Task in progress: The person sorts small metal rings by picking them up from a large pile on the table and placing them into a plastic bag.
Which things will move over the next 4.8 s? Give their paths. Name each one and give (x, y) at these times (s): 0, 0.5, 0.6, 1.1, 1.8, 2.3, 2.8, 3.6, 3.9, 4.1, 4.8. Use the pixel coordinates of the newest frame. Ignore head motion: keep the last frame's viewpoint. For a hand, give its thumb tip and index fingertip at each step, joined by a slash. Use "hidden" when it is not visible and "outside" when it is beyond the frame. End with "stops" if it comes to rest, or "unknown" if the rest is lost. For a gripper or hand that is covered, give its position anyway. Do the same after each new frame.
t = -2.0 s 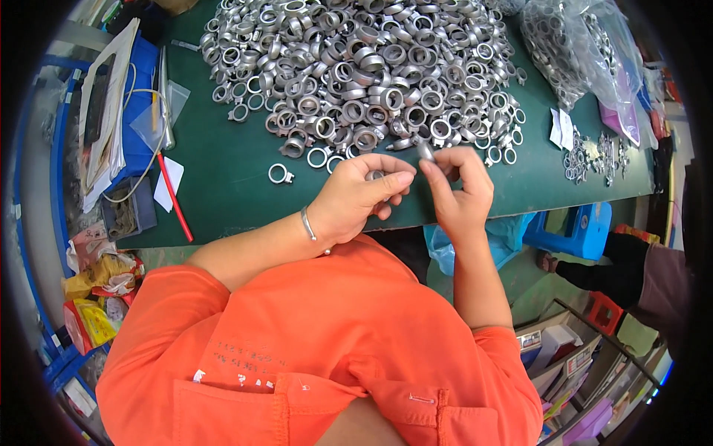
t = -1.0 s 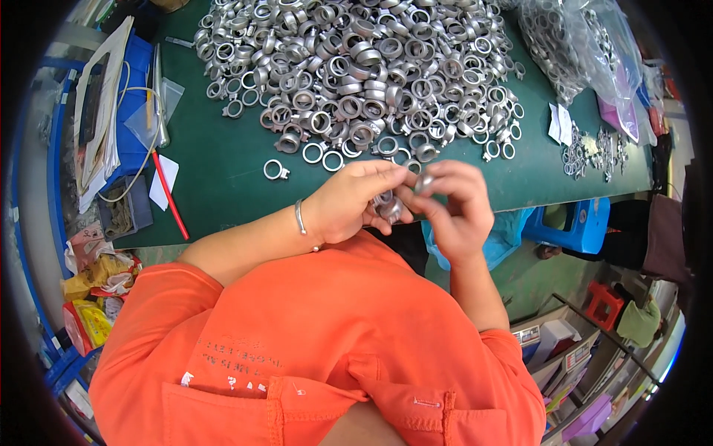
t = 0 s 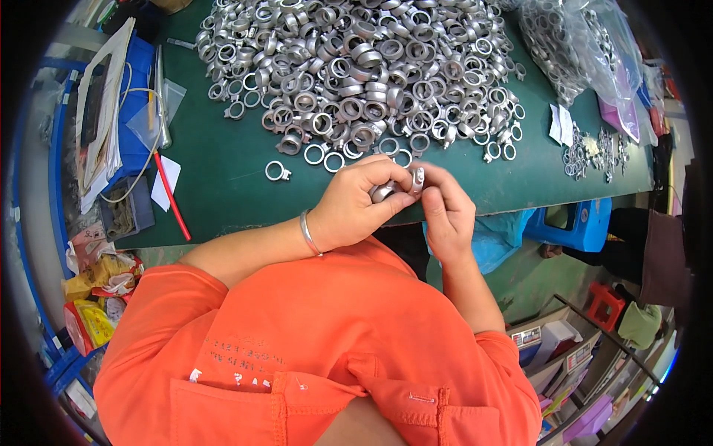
handful of metal rings: (382, 193) (376, 185) (375, 184) (377, 190) (378, 213) (374, 201) (374, 193) (383, 201) (444, 210) (481, 216) hidden
silver metal ring: (417, 178) (423, 189) (417, 195) (419, 191) hidden hidden hidden hidden hidden hidden hidden
silver metal ring: (410, 178) (410, 178) (410, 178) (410, 178) (410, 178) (421, 188) (416, 187) (414, 197) hidden hidden hidden
left hand: (409, 199)/(408, 187) (406, 191)/(406, 182) (403, 185)/(406, 181) (402, 186)/(405, 185) (394, 171)/(409, 179) (403, 195)/(402, 191) (404, 202)/(401, 194) (401, 206)/(405, 196) (431, 212)/(444, 203) (455, 224)/(473, 209) (432, 194)/(440, 188)
right hand: (421, 187)/(421, 166) (412, 197)/(428, 178) (410, 201)/(428, 188) (435, 189)/(424, 180) (416, 202)/(420, 194) (410, 203)/(423, 191) (413, 202)/(423, 194) (426, 187)/(415, 173) (452, 163)/(416, 150) (499, 197)/(484, 186) (500, 176)/(508, 177)

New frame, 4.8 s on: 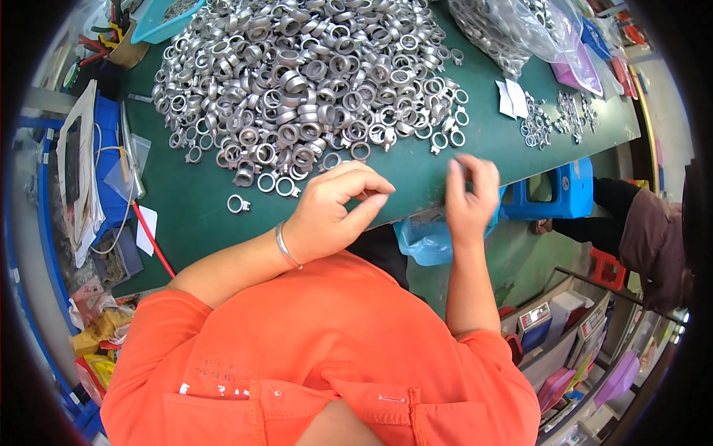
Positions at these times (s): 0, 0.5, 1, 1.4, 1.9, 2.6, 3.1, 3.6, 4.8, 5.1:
handful of metal rings: hidden hidden hidden hidden hidden hidden hidden (328, 183) (325, 211) (317, 198)
silver metal ring: (439, 142) (409, 176) (388, 182) (388, 188) hidden hidden hidden hidden hidden hidden
silver metal ring: hidden hidden hidden (420, 130) (439, 130) (375, 181) (365, 193) hidden hidden hidden
silver metal ring: (360, 151) (360, 151) (360, 151) (360, 151) (360, 151) (360, 151) (360, 151) (360, 151) (360, 151) (369, 163)
left hand: (379, 197)/(385, 190) (383, 195)/(387, 187) (373, 201)/(377, 193) (364, 182)/(378, 181) (370, 191)/(368, 192) (366, 201)/(367, 190) (363, 194)/(370, 191) (359, 185)/(360, 180) (326, 174)/(347, 183) (340, 185)/(341, 190)
right hand: (455, 165)/(463, 163) (413, 187)/(411, 177) (388, 200)/(404, 162) (374, 200)/(394, 182) (435, 133)/(445, 136) (375, 200)/(394, 194) (381, 189)/(396, 188) (371, 185)/(372, 177) (355, 199)/(355, 187) (371, 171)/(372, 161)

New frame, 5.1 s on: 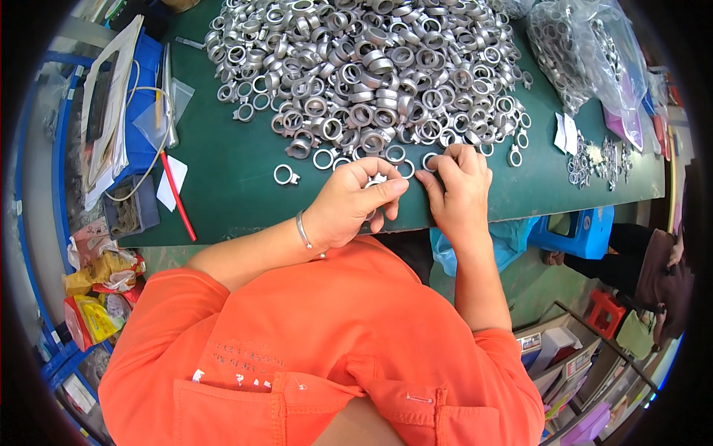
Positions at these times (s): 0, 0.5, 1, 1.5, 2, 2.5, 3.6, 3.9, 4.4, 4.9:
handful of metal rings: (375, 187) (382, 191) (381, 193) (380, 196) (354, 202) (369, 200) (362, 187) (356, 206) (368, 191) (365, 192)
silver metal ring: (430, 163) (421, 182) (427, 185) (420, 194) hidden hidden hidden hidden hidden hidden
silver metal ring: (396, 154) (396, 154) (396, 154) (396, 154) (398, 157) (408, 197) (423, 183) hidden hidden hidden
silver metal ring: (405, 168) (405, 168) (405, 168) (405, 168) (405, 168) (405, 168) (405, 168) (408, 176) (406, 190) (407, 190)
left hand: (403, 180)/(400, 185) (412, 196)/(411, 189) (409, 200)/(413, 191) (406, 203)/(410, 188) (371, 177)/(379, 184) (396, 208)/(395, 201) (389, 195)/(394, 189) (374, 176)/(377, 181) (396, 200)/(395, 197) (391, 201)/(390, 193)
right hand: (429, 171)/(433, 162) (432, 188)/(432, 173) (422, 202)/(435, 166) (418, 204)/(439, 188) (399, 170)/(405, 158) (409, 200)/(411, 193) (425, 193)/(428, 172) (415, 187)/(417, 177) (403, 203)/(412, 199) (415, 202)/(427, 185)

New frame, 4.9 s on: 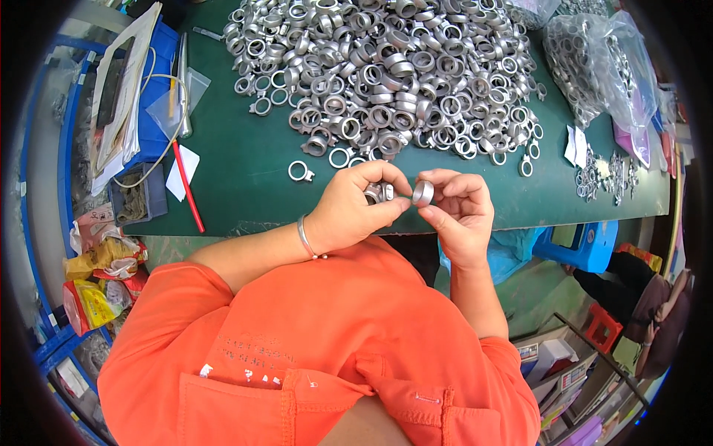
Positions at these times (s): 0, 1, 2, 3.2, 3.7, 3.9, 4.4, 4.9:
handful of metal rings: (379, 193) (527, 259) hidden hidden hidden hidden hidden hidden
silver metal ring: (526, 167) (526, 167) (465, 194) hidden hidden hidden hidden hidden
silver metal ring: hidden hidden hidden (394, 155) (393, 176) (394, 180) (373, 185) hidden
left hand: (404, 203)/(404, 195) (440, 190)/(442, 186) (449, 208)/(452, 198) (378, 176)/(383, 175) (381, 194)/(383, 187) (378, 199)/(382, 190) (367, 164)/(382, 162) (376, 173)/(380, 171)
right hand: (428, 205)/(441, 190) (541, 246)/(533, 236) (469, 205)/(470, 198) (398, 161)/(403, 149) (411, 180)/(407, 165) (422, 164)/(399, 158) (370, 212)/(373, 192) (422, 140)/(430, 139)

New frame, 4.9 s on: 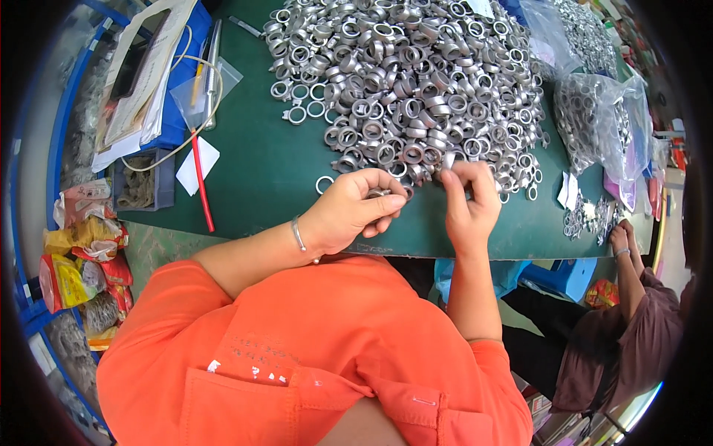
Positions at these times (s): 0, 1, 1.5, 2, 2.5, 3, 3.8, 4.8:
handful of metal rings: (379, 195) (376, 211) (376, 209) (373, 195) (374, 192) (373, 213) (362, 181) (370, 196)
silver metal ring: (448, 162) (393, 201) hidden hidden hidden hidden hidden hidden
silver metal ring: hidden hidden (427, 161) (414, 191) (427, 195) hidden hidden hidden
left hand: (401, 199)/(402, 197) (391, 175)/(409, 193) (398, 190)/(405, 192) (406, 204)/(406, 196) (402, 196)/(401, 194) (392, 184)/(395, 186) (392, 187)/(394, 180) (401, 195)/(405, 192)
right hand: (441, 174)/(449, 174) (395, 231)/(394, 224) (422, 166)/(437, 164) (410, 203)/(417, 195) (424, 210)/(439, 187) (431, 150)/(440, 149) (403, 193)/(425, 179) (432, 191)/(404, 174)

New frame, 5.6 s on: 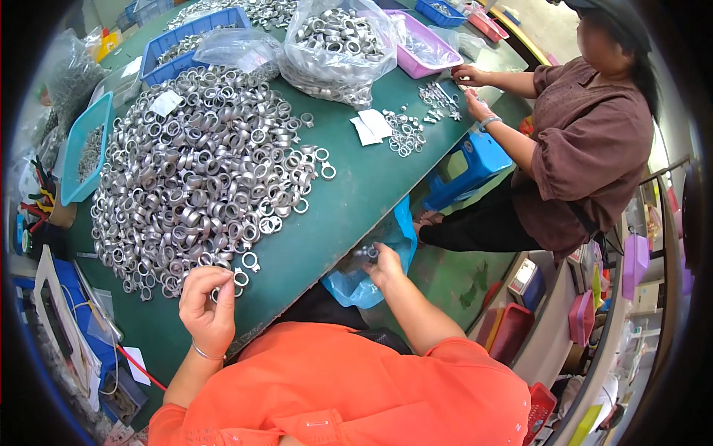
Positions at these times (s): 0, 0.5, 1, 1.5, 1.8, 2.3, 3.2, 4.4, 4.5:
small clear zip bag: (100, 316) (100, 316) (100, 316) (100, 316) (100, 316) (102, 315) (226, 145) (143, 281) (139, 282)
left hand: (227, 283)/(224, 278) (212, 285)/(211, 279) (227, 291)/(225, 285) (234, 299)/(233, 291) (189, 309)/(184, 303) (139, 321)/(124, 315) (180, 324)/(166, 306) (178, 290)/(193, 297) (167, 308)/(174, 310)
right hand: (373, 240)/(371, 242) (286, 265)/(282, 258) (266, 269)/(266, 262) (269, 269)/(264, 262) (257, 261)/(251, 256) (113, 283)/(112, 277) (273, 166)/(272, 163) (196, 231)/(202, 229) (191, 210)/(195, 213)

